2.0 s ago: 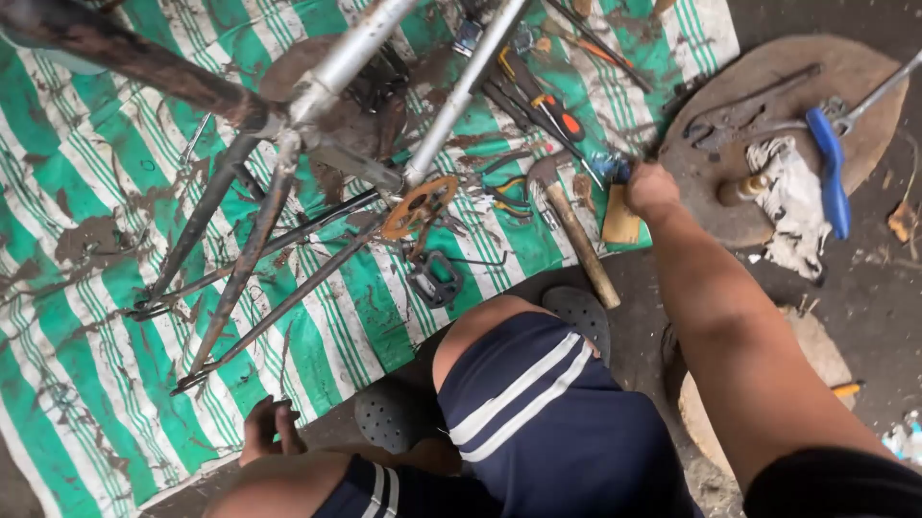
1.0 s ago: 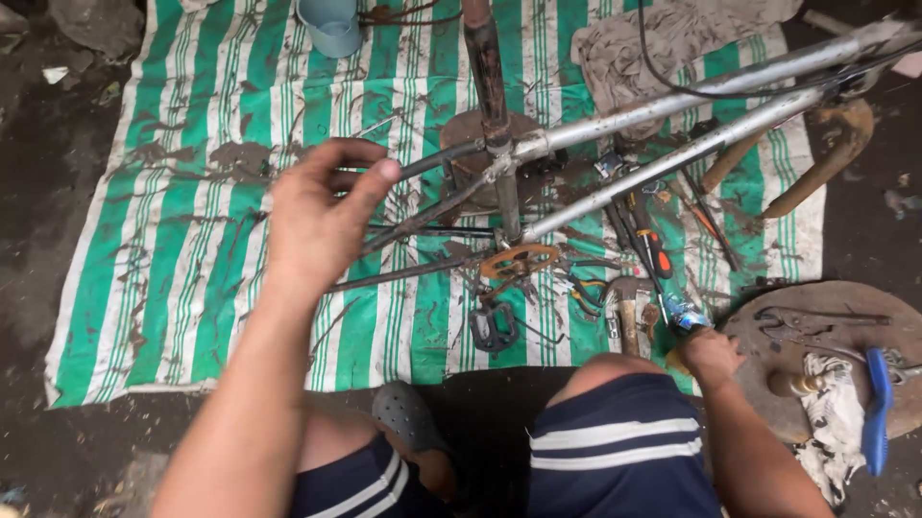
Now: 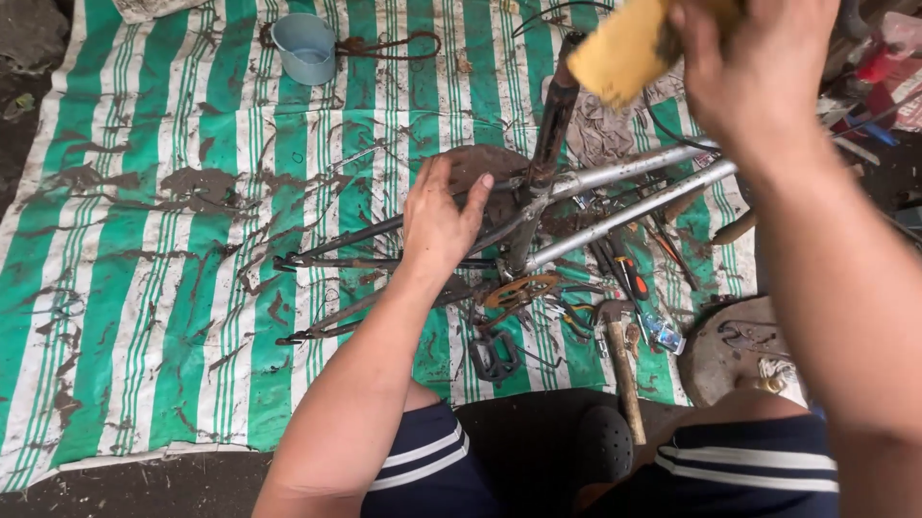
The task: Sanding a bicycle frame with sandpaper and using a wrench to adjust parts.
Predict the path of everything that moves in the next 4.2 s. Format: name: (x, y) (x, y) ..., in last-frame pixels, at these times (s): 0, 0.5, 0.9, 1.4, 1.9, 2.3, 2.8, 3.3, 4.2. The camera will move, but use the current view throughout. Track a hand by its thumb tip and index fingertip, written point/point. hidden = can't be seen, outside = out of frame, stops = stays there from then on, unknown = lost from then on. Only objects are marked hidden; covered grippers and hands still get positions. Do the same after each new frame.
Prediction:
worn gray sandpaper with yellow backing: (582, 191) (587, 219) (582, 229) (651, 133) (586, 141) (574, 137) (680, 213) (662, 200) (631, 144)
left hand: (485, 181)/(465, 166) (553, 222)/(539, 198) (555, 236)/(540, 197) (540, 230)/(501, 192) (511, 246)/(535, 212) (507, 249)/(531, 214) (517, 248)/(527, 207) (477, 233)/(468, 200) (467, 243)/(472, 243)

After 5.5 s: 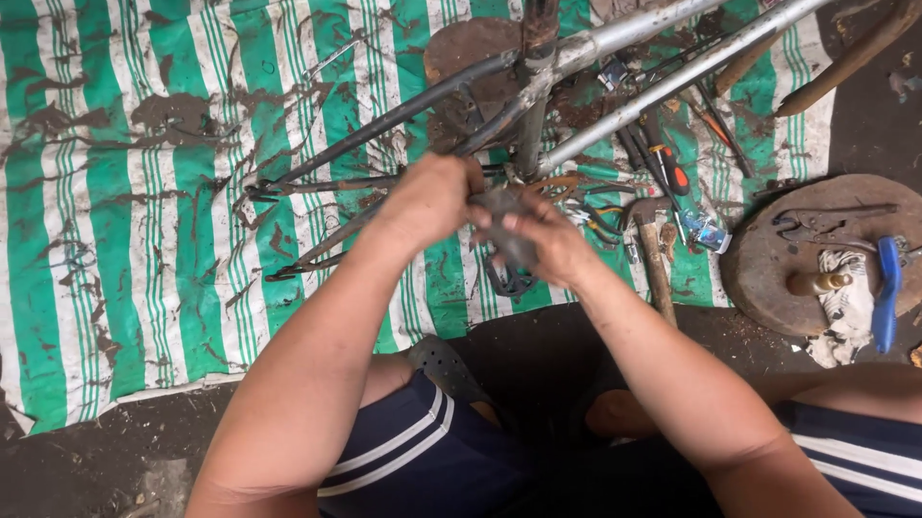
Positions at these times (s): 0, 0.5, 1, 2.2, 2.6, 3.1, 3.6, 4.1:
worn gray sandpaper with yellow backing: (504, 223) (479, 153) (534, 111) (506, 112) (342, 223) (434, 164) (608, 178) hidden
left hand: (482, 221)/(477, 199) (424, 193)/(431, 181) (420, 194)/(437, 175) (266, 235)/(290, 205) (251, 196)/(268, 166) (241, 225)/(252, 195) (435, 196)/(428, 175) (655, 274)/(679, 243)
right hand: (512, 218)/(500, 198) (486, 166)/(470, 131) (530, 130)/(507, 112) (507, 118)/(485, 100) (331, 237)/(316, 211) (435, 187)/(406, 156) (661, 221)/(658, 196) (692, 221)/(684, 179)

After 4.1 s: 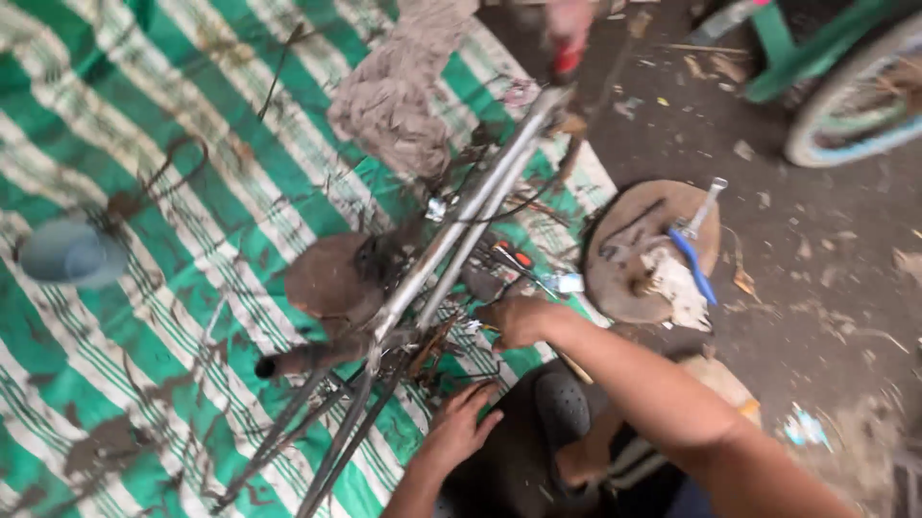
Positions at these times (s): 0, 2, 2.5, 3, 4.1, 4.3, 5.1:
fresh dark sandpaper with yellow backing: hidden outside outside (789, 14) (529, 269) (547, 272) (516, 300)
right hand: (505, 348)/(488, 312) outside outside (781, 4)/outside (532, 280)/(523, 260) (537, 297)/(526, 280) (529, 309)/(508, 308)

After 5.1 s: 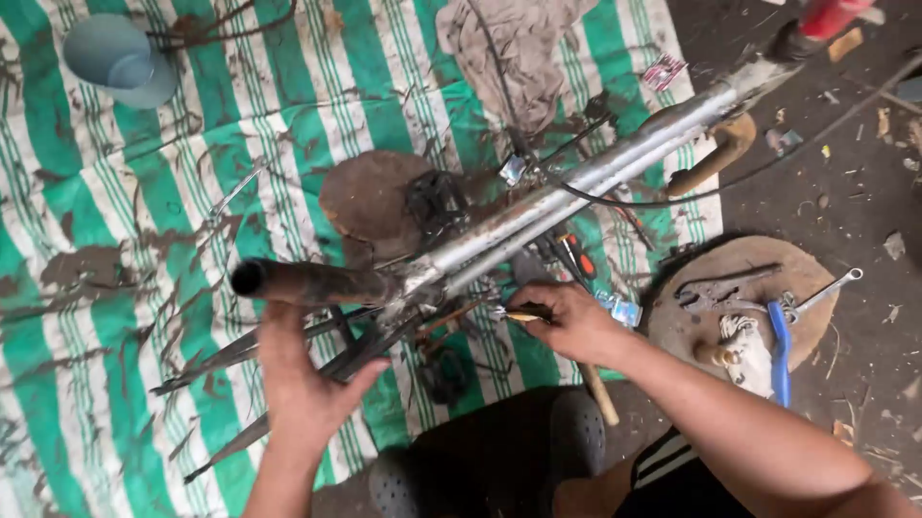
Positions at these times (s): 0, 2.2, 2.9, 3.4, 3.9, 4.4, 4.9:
fresh dark sandpaper with yellow backing: (527, 311) hidden (481, 158) (670, 54) (687, 60) (734, 18) (678, 37)
left hand: (388, 361)/(301, 296) (411, 346)/(395, 293) (359, 285)/(290, 208) (349, 285)/(278, 216) (338, 280)/(285, 212) (328, 282)/(279, 214) (328, 284)/(279, 214)

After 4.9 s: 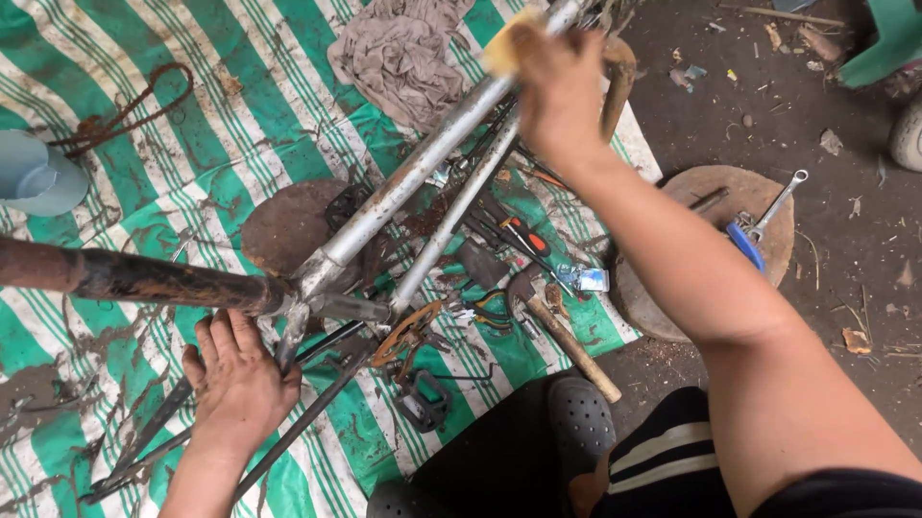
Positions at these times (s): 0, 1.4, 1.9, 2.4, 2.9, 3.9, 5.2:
fresh dark sandpaper with yellow backing: (510, 43) hidden hidden (551, 55) (457, 216) (477, 192) (448, 251)
left hand: (295, 365)/(229, 311) (295, 366)/(229, 312) (285, 371)/(218, 313) (286, 367)/(218, 314) (286, 373)/(221, 309) (285, 368)/(217, 304) (285, 363)/(218, 293)
right hand: (547, 68)/(527, 27) (634, 36)/outside (654, 26)/outside (561, 88)/(548, 59) (475, 221)/(469, 217) (453, 215)/(443, 210) (451, 264)/(405, 264)

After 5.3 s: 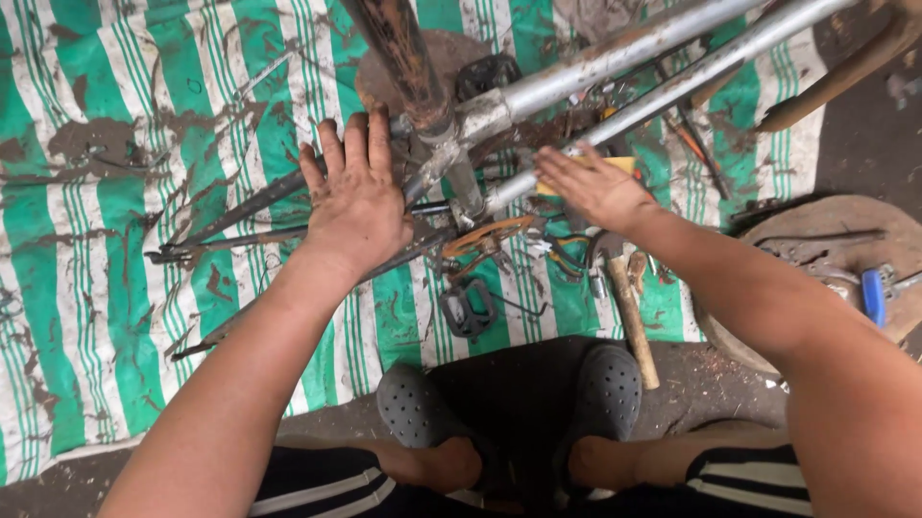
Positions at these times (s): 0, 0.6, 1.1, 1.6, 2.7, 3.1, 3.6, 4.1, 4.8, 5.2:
fresh dark sandpaper with yellow backing: (588, 174) (568, 67) outside outside (508, 59) (507, 52) (563, 199) (555, 225) (517, 286) (536, 284)
left hand: (397, 214)/(369, 110) (398, 212)/(368, 115) (402, 206)/(373, 112) (400, 208)/(371, 109) (418, 191)/(389, 99) (416, 187)/(394, 98) (421, 192)/(380, 95) (506, 233)/(491, 201) (507, 279)/(509, 255) (488, 257)/(500, 250)
right hand: (573, 186)/(539, 163) (594, 77)/(594, 16) (728, 51)/outside outside (503, 103)/(488, 89) (494, 94)/(493, 96) (595, 227)/(574, 204) (585, 194)/(546, 197) (548, 242)/(523, 260) (530, 284)/(516, 260)

